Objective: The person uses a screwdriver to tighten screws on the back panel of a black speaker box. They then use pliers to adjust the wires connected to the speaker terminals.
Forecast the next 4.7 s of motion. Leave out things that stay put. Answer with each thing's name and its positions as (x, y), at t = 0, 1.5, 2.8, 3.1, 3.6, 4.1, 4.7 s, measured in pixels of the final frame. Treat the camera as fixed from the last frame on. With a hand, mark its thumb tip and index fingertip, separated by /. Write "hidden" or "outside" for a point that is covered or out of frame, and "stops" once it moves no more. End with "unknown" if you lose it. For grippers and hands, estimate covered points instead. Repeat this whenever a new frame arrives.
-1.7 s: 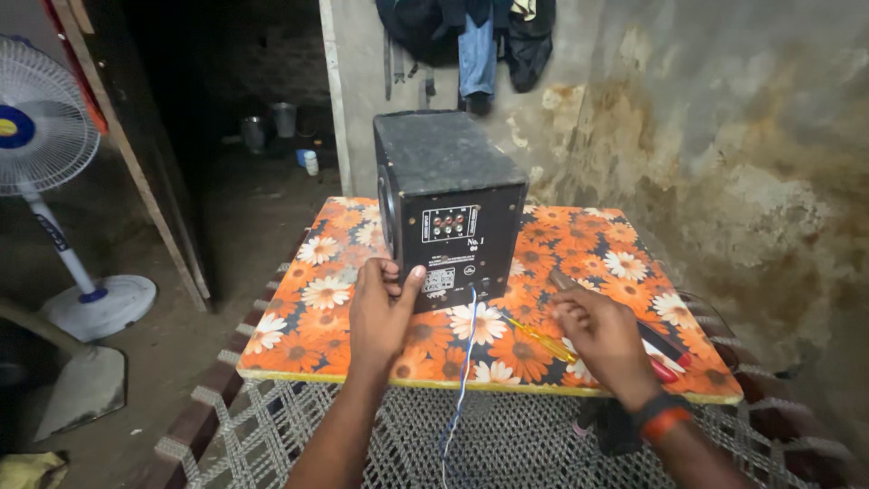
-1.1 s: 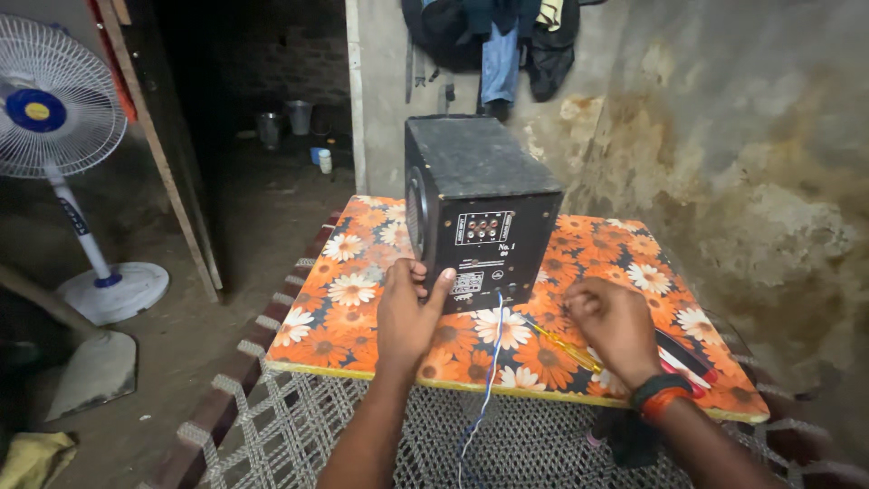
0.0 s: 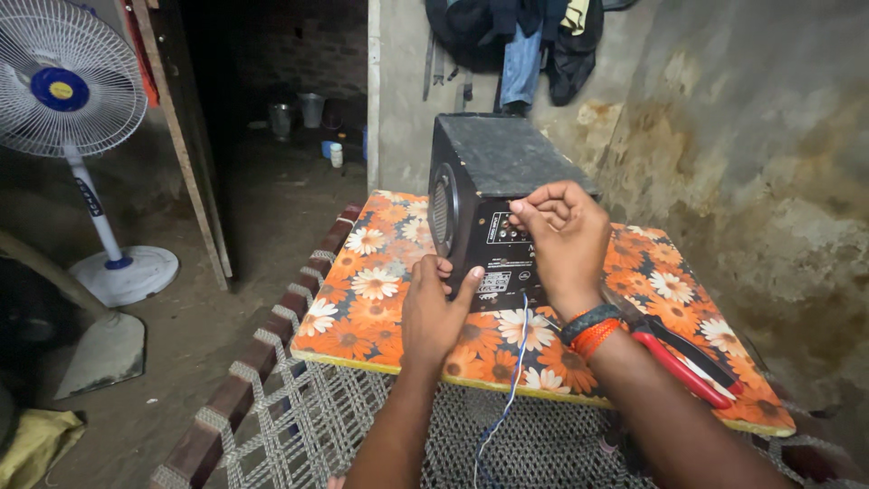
right hand: (520, 202)/(530, 200) (513, 205)/(519, 184) (511, 202)/(520, 183) (561, 235)/(572, 200) (622, 385)/(634, 354) (616, 392)/(607, 368) (616, 399)/(605, 373)

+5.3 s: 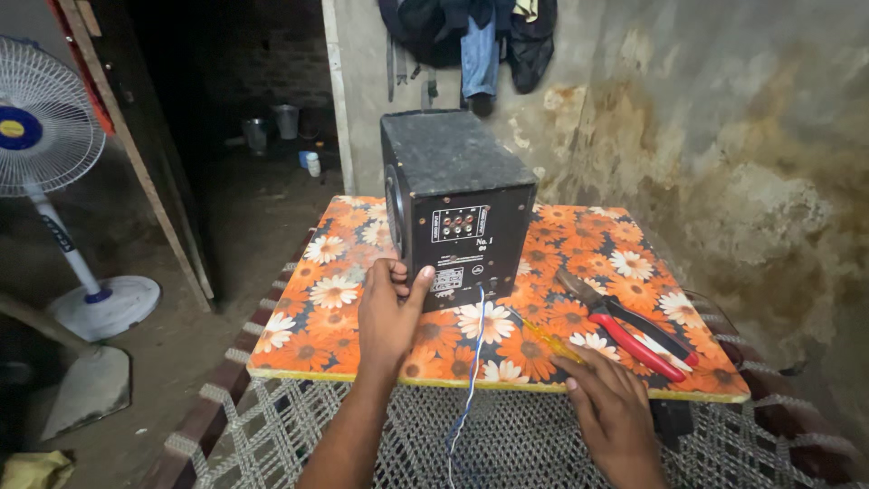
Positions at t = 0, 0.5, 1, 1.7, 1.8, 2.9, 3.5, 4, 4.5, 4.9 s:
yellow screwdriver: (549, 340) (549, 340) (551, 337) (482, 251) (483, 252) (481, 250) (485, 251) (485, 248) (481, 247) (472, 250)
right hand: (573, 384)/(561, 359) (572, 384)/(563, 358) (590, 371)/(586, 352) (506, 287)/(519, 257) (506, 287)/(518, 256) (504, 283)/(517, 255) (510, 281)/(521, 255) (511, 279)/(524, 252) (508, 271)/(521, 247) (490, 270)/(511, 264)

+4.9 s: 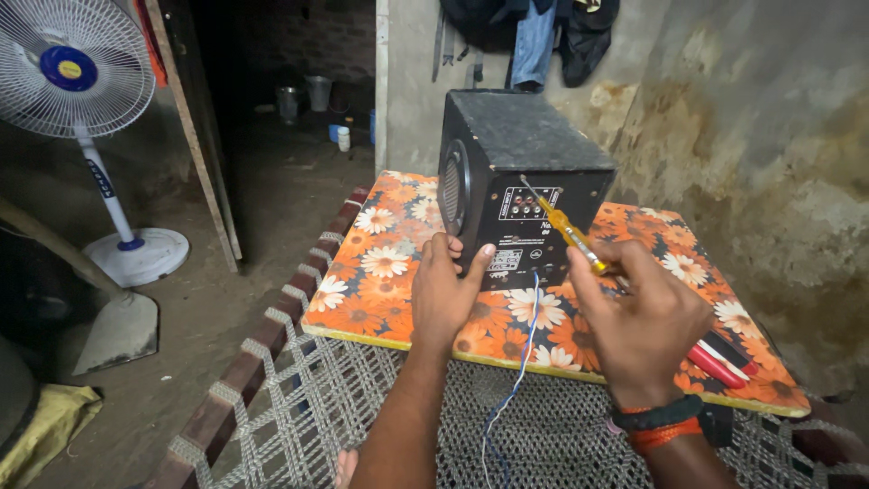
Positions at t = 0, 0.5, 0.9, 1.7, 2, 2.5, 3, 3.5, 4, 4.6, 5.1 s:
yellow screwdriver: (563, 225) (558, 224) (557, 220) (552, 218) (552, 209) (558, 214) (556, 219) (555, 214) stops
right hand: (577, 249)/(600, 246) (563, 244)/(583, 231) (560, 236)/(585, 220) (548, 228)/(577, 212) (561, 204)/(581, 225) (560, 219)/(583, 224) (558, 238)/(583, 223) (550, 223)/(580, 224) (556, 218)/(574, 230) stops

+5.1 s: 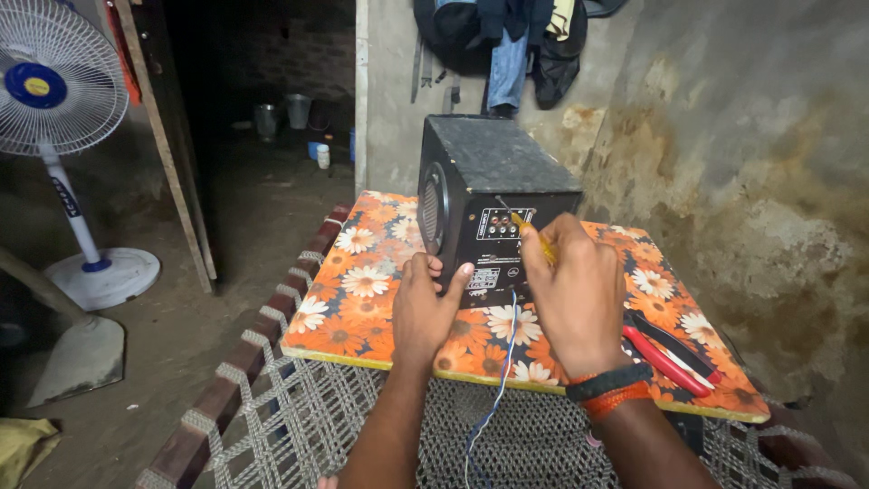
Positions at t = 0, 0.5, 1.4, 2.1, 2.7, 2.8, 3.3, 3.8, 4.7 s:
yellow screwdriver: (525, 228) (533, 229) (534, 223) (518, 225) (536, 244) (540, 241) (539, 250) stops
left hand: (470, 268)/(437, 269) (469, 267)/(436, 268) (470, 267)/(436, 267) (501, 226)/(523, 243) (516, 224)/(541, 225) (516, 222)/(540, 224) (518, 219)/(519, 206) (515, 217)/(514, 201) (512, 218)/(521, 209)
right hand: (531, 234)/(550, 248) (532, 232)/(548, 235) (531, 220)/(550, 229) (530, 237)/(527, 252) (542, 280)/(538, 253) (549, 280)/(554, 241) (545, 288)/(557, 250) (541, 292)/(553, 254) (542, 283)/(549, 241)

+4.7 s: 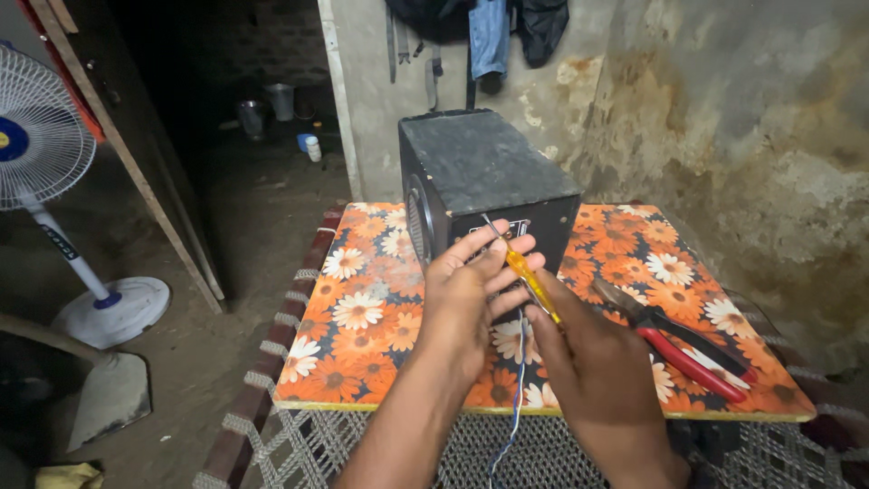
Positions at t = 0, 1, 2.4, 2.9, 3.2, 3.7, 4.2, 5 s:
yellow screwdriver: (523, 269) (522, 256) (521, 251) (525, 266) (522, 251) (528, 264) (521, 256) (526, 252)
left hand: (495, 240)/(506, 223) (510, 249)/(526, 239) (508, 254)/(530, 240) (506, 248)/(526, 244) (513, 254)/(532, 254) (513, 251)/(530, 255) (513, 260)/(536, 250) (520, 252)/(537, 250)
right hand: (535, 318)/(538, 266) (545, 283)/(566, 320) (542, 272)/(546, 318) (527, 295)/(562, 305) (549, 272)/(544, 328) (535, 305)/(570, 294) (546, 281)/(557, 335) (555, 276)/(567, 329)

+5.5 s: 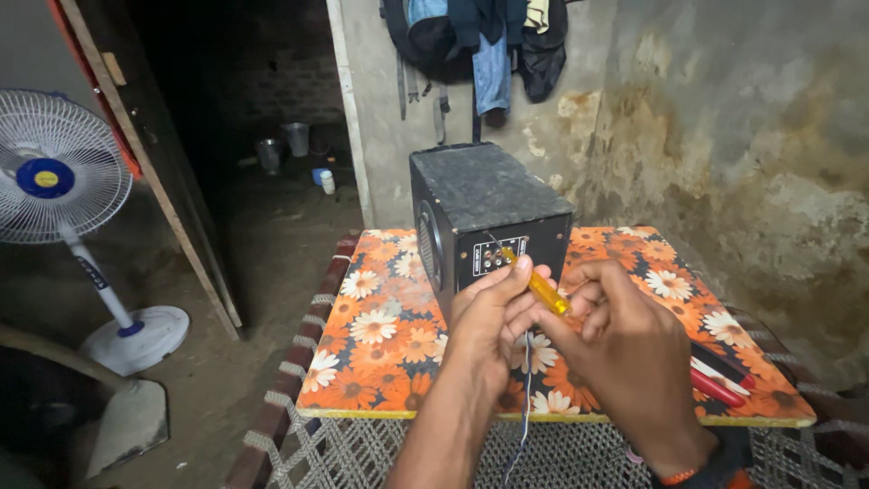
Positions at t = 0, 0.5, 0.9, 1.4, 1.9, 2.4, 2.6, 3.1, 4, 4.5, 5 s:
yellow screwdriver: (532, 278) (519, 271) (484, 338) (421, 312) (429, 316) (431, 311) (431, 310) (430, 315) stops
left hand: (524, 262)/(535, 268) (511, 261)/(531, 262) (491, 334)/(503, 333) (436, 319)/(437, 326) (471, 336)/(441, 324) (465, 333)/(435, 327) (467, 334)/(438, 330) (474, 332)/(438, 328) (470, 331)/(438, 329) (466, 331)/(434, 329) (465, 336)/(433, 334)
right hand: (539, 312)/(573, 287) (536, 301)/(552, 326) (548, 406)/(564, 412) (601, 348)/(598, 332) (594, 337)/(590, 331) (598, 337)/(586, 331) (584, 328)/(576, 313) (545, 311)/(549, 319) (544, 309)/(551, 314) (543, 316)/(547, 323) (541, 317)/(546, 324)

